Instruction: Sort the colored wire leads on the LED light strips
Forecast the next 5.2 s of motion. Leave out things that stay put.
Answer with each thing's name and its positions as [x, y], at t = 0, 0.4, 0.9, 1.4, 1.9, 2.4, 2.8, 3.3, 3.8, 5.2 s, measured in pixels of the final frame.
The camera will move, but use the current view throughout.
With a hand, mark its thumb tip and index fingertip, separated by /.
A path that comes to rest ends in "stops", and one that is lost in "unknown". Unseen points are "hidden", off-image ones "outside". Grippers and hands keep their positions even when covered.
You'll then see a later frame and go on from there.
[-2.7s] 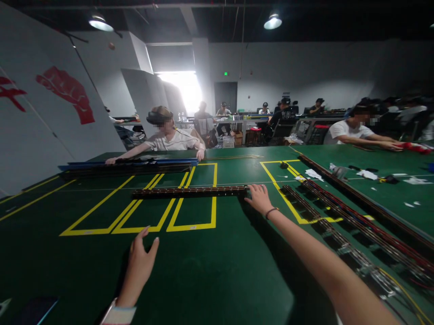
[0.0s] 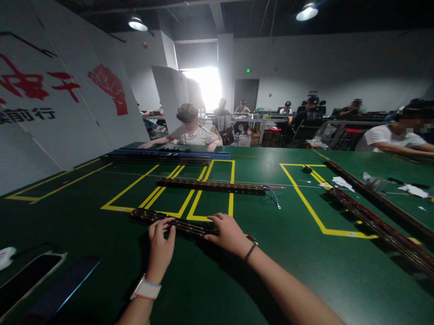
left hand: [173, 226]/[172, 220] [219, 241]/[222, 246] [241, 245]/[244, 253] [235, 242]/[240, 245] [237, 242]/[239, 245] [237, 242]/[240, 250] [234, 243]/[235, 255] [232, 249]/[229, 259] [234, 246]/[231, 264] [231, 240]/[235, 248]
right hand: [206, 239]/[207, 219] [230, 251]/[229, 237] [238, 242]/[231, 243] [234, 252]/[230, 243] [239, 246]/[236, 245] [241, 230]/[231, 223] [241, 230]/[232, 223] [239, 234]/[232, 227] [233, 251]/[229, 225] [236, 254]/[230, 248]

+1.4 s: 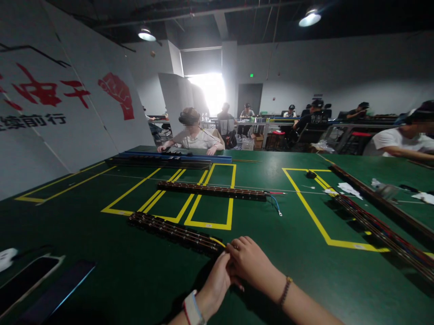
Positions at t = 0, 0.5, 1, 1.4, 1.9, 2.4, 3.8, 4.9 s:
left hand: [233, 251]/[238, 254] [234, 251]/[237, 254] [235, 252]/[237, 259] [231, 252]/[232, 265] [230, 258]/[226, 269] [231, 256]/[227, 275] [229, 249]/[233, 258] [229, 248]/[231, 260]
right hand: [231, 261]/[228, 252] [237, 255]/[234, 254] [239, 238]/[230, 230] [240, 237]/[231, 230] [237, 242]/[230, 234] [231, 260]/[227, 233] [234, 264]/[227, 257] [236, 239]/[229, 233]

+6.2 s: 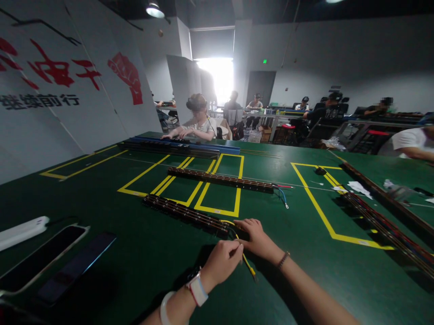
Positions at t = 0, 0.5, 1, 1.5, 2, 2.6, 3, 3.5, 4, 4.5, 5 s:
left hand: [244, 245]/[241, 264] [240, 240]/[244, 247] [237, 234]/[245, 244] [240, 237]/[243, 240] [245, 242]/[246, 248] [237, 240]/[236, 249] [244, 245]/[235, 257] [242, 237]/[240, 254] [239, 234]/[243, 236] [238, 231]/[239, 239] [244, 238]/[245, 238]
right hand: [237, 240]/[233, 223] [242, 232]/[239, 232] [241, 247]/[234, 237] [247, 250]/[241, 246] [251, 227]/[242, 222] [250, 226]/[242, 222] [247, 228]/[241, 220] [240, 239]/[237, 221] [246, 233]/[242, 232] [240, 245]/[237, 239] [247, 247]/[239, 240]

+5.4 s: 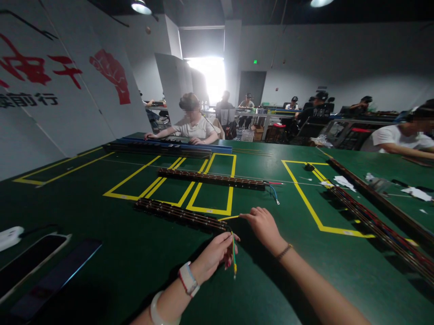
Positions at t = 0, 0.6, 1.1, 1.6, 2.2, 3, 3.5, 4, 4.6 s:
dark LED strip with yellow leads: [180, 214] [182, 214] [183, 214] [183, 215] [187, 204] [192, 185] stops
dark LED strip with yellow, blue and red leads: [363, 215] [363, 215] [363, 215] [363, 215] [363, 215] [363, 215] [370, 220] [370, 223] [217, 207]
left hand: [236, 236]/[238, 240] [234, 236]/[237, 242] [237, 241]/[234, 247] [229, 235]/[228, 248] [233, 240]/[231, 253] [237, 248]/[236, 259] [237, 247]/[235, 260] [238, 249]/[236, 260] [244, 269]/[240, 277]
right hand: [250, 219]/[240, 216] [248, 220]/[240, 215] [247, 220]/[240, 216] [227, 234]/[225, 215] [224, 212]/[228, 205] [321, 222]/[321, 211] [388, 253]/[405, 258] [389, 254]/[404, 257] [245, 224]/[252, 218]

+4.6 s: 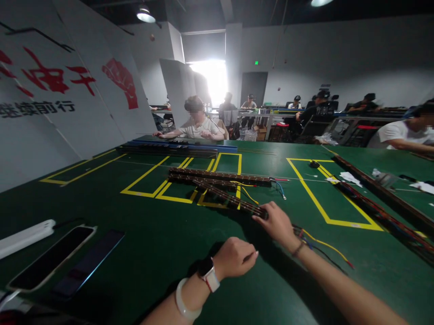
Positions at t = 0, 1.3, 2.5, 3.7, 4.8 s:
dark LED strip with yellow, blue and red leads: [229, 198] [191, 206] [193, 205] [194, 203] [198, 206]
left hand: [255, 255]/[251, 263] [245, 232]/[245, 238] [247, 230]/[247, 239] [250, 236]/[248, 239] [242, 239]/[239, 243]
right hand: [254, 216]/[260, 211] [244, 231]/[242, 234] [257, 235]/[247, 232] [224, 207]/[223, 204] [255, 218]/[250, 216]

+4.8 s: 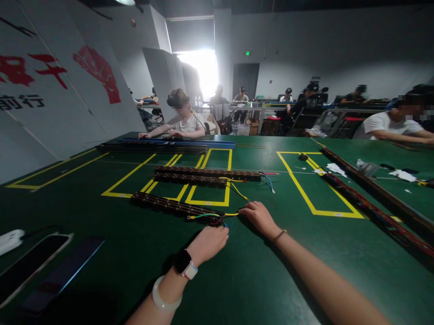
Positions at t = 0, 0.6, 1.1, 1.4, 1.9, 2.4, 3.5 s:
left hand: [230, 236]/[227, 240] [211, 214]/[211, 217] [236, 240]/[245, 232] [229, 230]/[227, 238] [232, 229]/[233, 233] [234, 226]/[236, 235] [234, 226]/[234, 235]
right hand: [244, 214]/[239, 212] [244, 214]/[240, 213] [244, 214]/[239, 213] [242, 217]/[239, 215] [233, 234]/[236, 231] [234, 240]/[230, 232] unknown

